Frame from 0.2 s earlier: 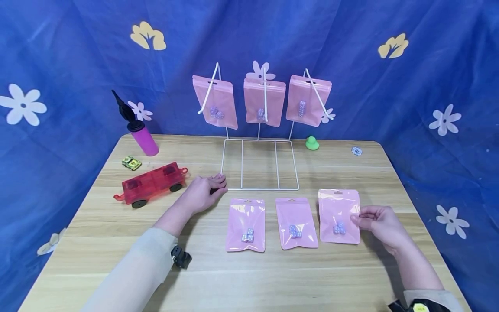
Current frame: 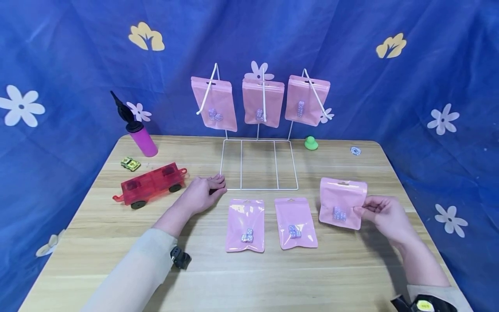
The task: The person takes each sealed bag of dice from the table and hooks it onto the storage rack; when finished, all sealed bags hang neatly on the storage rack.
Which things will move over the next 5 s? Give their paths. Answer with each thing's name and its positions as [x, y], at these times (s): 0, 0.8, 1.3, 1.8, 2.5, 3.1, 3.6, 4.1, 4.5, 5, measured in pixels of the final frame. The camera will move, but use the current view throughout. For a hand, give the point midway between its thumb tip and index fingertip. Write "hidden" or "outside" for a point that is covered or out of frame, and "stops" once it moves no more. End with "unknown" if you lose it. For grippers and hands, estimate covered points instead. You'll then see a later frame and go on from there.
pink sealed bag of dice: [342, 204] [346, 165] [331, 148] [324, 142] [315, 128] [311, 120] stops
right hand: [343, 210] [349, 170] [333, 151] [325, 145] [315, 132] [311, 124] [319, 143] [311, 186] [305, 208] [298, 220]

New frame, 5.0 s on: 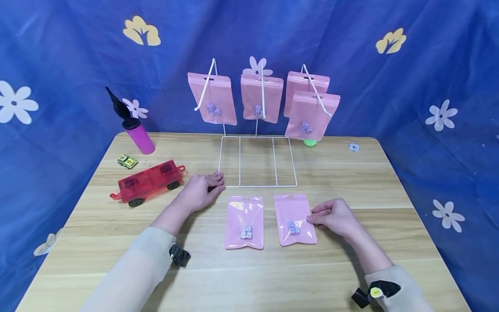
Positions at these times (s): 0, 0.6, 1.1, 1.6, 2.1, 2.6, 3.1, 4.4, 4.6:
pink sealed bag of dice: [295, 220] [296, 215] [300, 201] [300, 175] [290, 159] [271, 148] [264, 142] [262, 123] [263, 121]
right hand: [297, 217] [296, 213] [300, 202] [302, 178] [291, 164] [275, 153] [267, 146] [263, 127] [268, 127]

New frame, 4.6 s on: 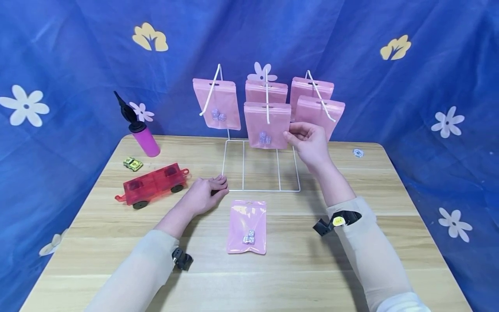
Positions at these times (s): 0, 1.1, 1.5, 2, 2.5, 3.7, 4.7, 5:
pink sealed bag of dice: [247, 227] [247, 227] [247, 227] [247, 227] [247, 226] [250, 208] [249, 167] [238, 159]
right hand: [271, 131] [274, 188] [265, 208] [255, 221] [250, 223] [253, 209] [255, 171] [245, 163]

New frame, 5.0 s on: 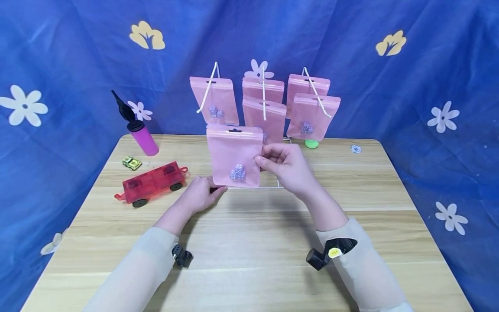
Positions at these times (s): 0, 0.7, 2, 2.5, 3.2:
pink sealed bag of dice: [235, 156] [204, 144] [208, 126] [208, 123] [210, 121]
right hand: [243, 159] [212, 145] [213, 129] [214, 125] [231, 145]

